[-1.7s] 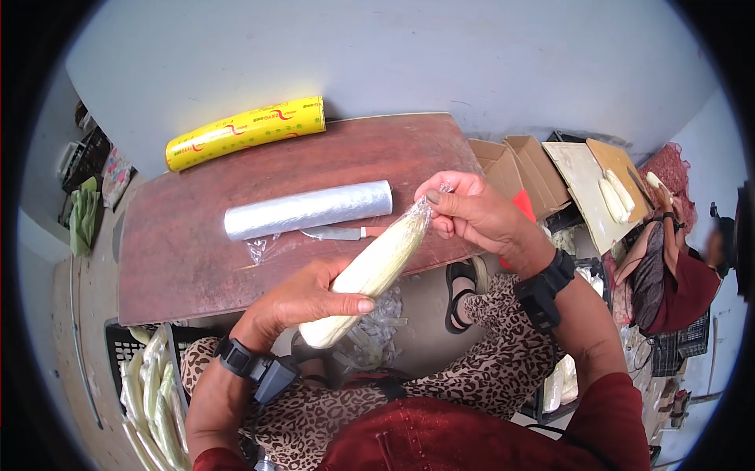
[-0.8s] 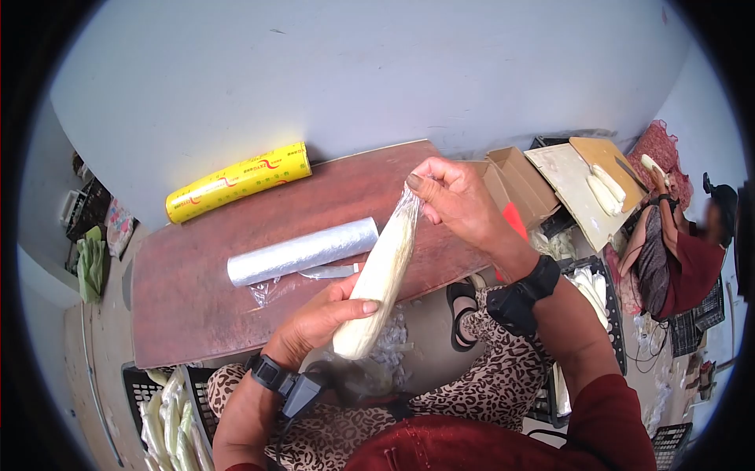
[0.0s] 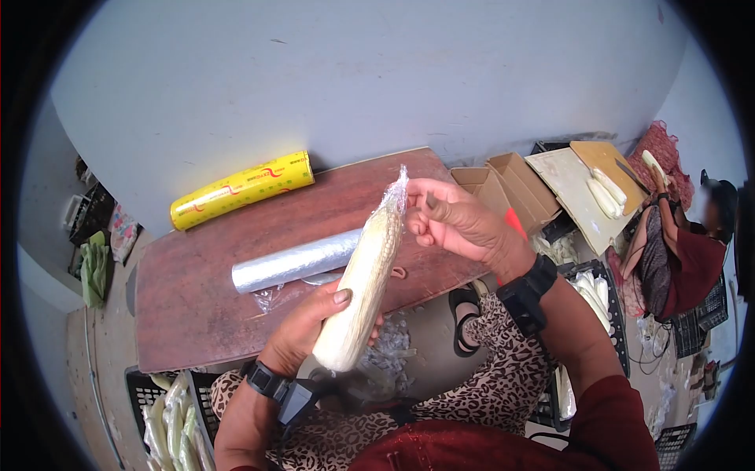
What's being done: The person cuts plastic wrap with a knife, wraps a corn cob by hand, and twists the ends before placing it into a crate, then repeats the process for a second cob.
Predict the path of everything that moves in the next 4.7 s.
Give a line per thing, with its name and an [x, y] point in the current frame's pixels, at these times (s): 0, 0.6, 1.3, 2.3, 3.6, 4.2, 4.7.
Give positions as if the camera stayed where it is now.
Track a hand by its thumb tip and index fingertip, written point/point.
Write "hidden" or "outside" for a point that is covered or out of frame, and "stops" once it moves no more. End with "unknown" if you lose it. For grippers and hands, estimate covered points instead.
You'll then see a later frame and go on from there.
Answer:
plastic-wrapped corn cob: [363, 283] [384, 275] [404, 244] [402, 238] [391, 221] [397, 260] [404, 258]
left hand: [346, 290]/[381, 290] [381, 288]/[398, 271] [367, 244]/[380, 245] [369, 241]/[381, 234] [402, 257]/[379, 230] [378, 263]/[414, 266] [361, 242]/[390, 244]
right hand: [422, 196]/[393, 192] [422, 181]/[405, 192] [421, 143]/[407, 153] [444, 133]/[430, 149] [429, 145]/[416, 159] [419, 147]/[404, 169] [417, 151]/[403, 173]

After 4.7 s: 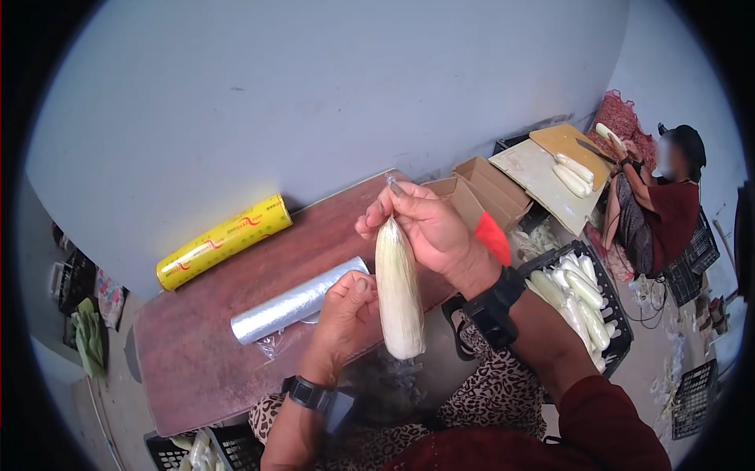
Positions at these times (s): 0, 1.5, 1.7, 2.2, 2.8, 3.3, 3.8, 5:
plastic-wrapped corn cob: [399, 288] [390, 295] [370, 308] [380, 294] [369, 304] [363, 331] [355, 346] [337, 413]
left hand: [354, 280]/[381, 275] [370, 285]/[371, 291] [353, 281]/[382, 274] [370, 286]/[362, 287] [388, 291]/[370, 278] [349, 281]/[371, 279] [347, 287]/[368, 291] [335, 363]/[353, 358]
right hand: [392, 187]/[383, 210] [368, 207]/[358, 228] [364, 210]/[354, 234] [375, 207]/[364, 223] [359, 229]/[359, 241] [341, 255]/[345, 272] [336, 255]/[338, 270] [327, 329]/[321, 337]

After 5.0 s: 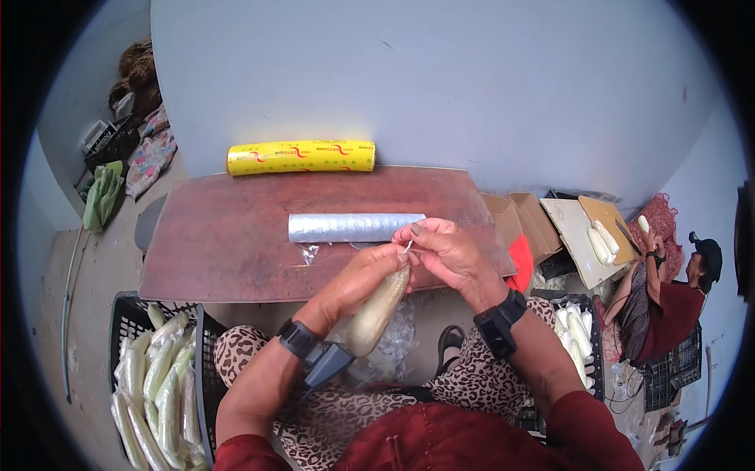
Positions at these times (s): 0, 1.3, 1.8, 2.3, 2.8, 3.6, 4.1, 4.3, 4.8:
plastic-wrapped corn cob: [377, 310] [415, 297] [393, 342] [388, 341] [386, 342] [389, 343] [386, 344] [383, 344] [395, 340]
knife with red-brown handle: [401, 219] [401, 219] [401, 219] [438, 252] [441, 262] [422, 281] [415, 285] [420, 289] [432, 277]
clear plastic wrap roll: [356, 227] [356, 227] [356, 227] [356, 227] [364, 210] [357, 203] stops
left hand: [403, 260]/[416, 264] [417, 256]/[421, 268] [390, 298]/[397, 306] [389, 295]/[394, 302] [384, 296]/[390, 304] [385, 295]/[392, 301] [380, 296]/[387, 304] [377, 297]/[383, 307] [384, 291]/[391, 299]
right hand: [415, 226]/[401, 235] [416, 236]/[414, 244] [403, 257]/[405, 260] [417, 259]/[416, 254] [418, 282]/[421, 276] [412, 302]/[412, 294] [406, 305]/[405, 295] [415, 310]/[413, 299] [425, 295]/[429, 288]

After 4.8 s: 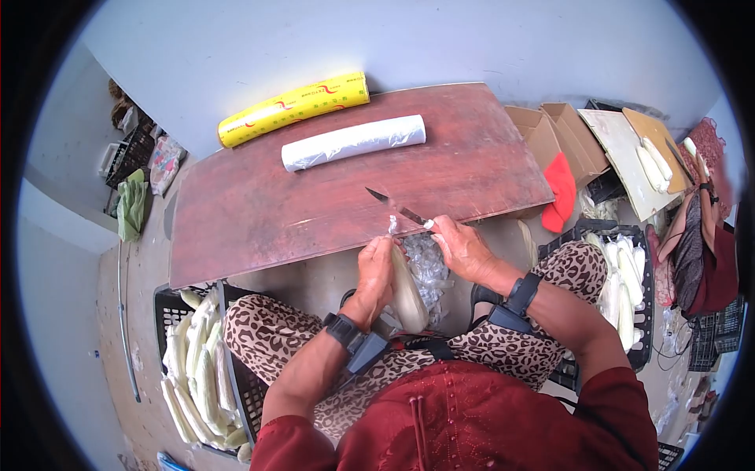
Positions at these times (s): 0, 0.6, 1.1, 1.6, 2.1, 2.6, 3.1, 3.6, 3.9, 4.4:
plastic-wrapped corn cob: [406, 291] [400, 293] [400, 292] [400, 290] [396, 295] [396, 302] [406, 291] [414, 282] [420, 285] [424, 278]
knife with red-brown handle: [422, 221] [408, 236] [408, 230] [405, 235] [395, 234] [434, 235] [436, 187] [445, 180] stops
left hand: [389, 236]/[399, 244] [389, 237]/[395, 246] [384, 241]/[391, 248] [384, 240]/[393, 249] [385, 238]/[393, 249] [395, 252]/[401, 262] [412, 242]/[419, 251] [415, 237]/[418, 228] [415, 236]/[422, 231] [410, 230]/[422, 230]
right hand: [434, 237]/[440, 228] [430, 248]/[422, 239] [430, 242]/[426, 235] [427, 247]/[421, 240] [416, 250]/[414, 241] [454, 246]/[447, 234] [450, 197]/[447, 189] [418, 216]/[415, 232] [410, 228]/[422, 243] [412, 227]/[421, 241]

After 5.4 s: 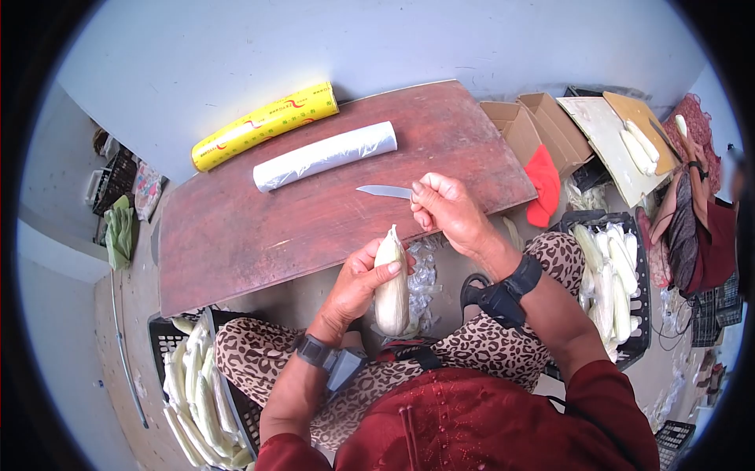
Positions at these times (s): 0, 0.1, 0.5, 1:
right hand: [412, 187]/[413, 204] [410, 192]/[401, 205] [393, 234]/[385, 239] [392, 229]/[397, 238]

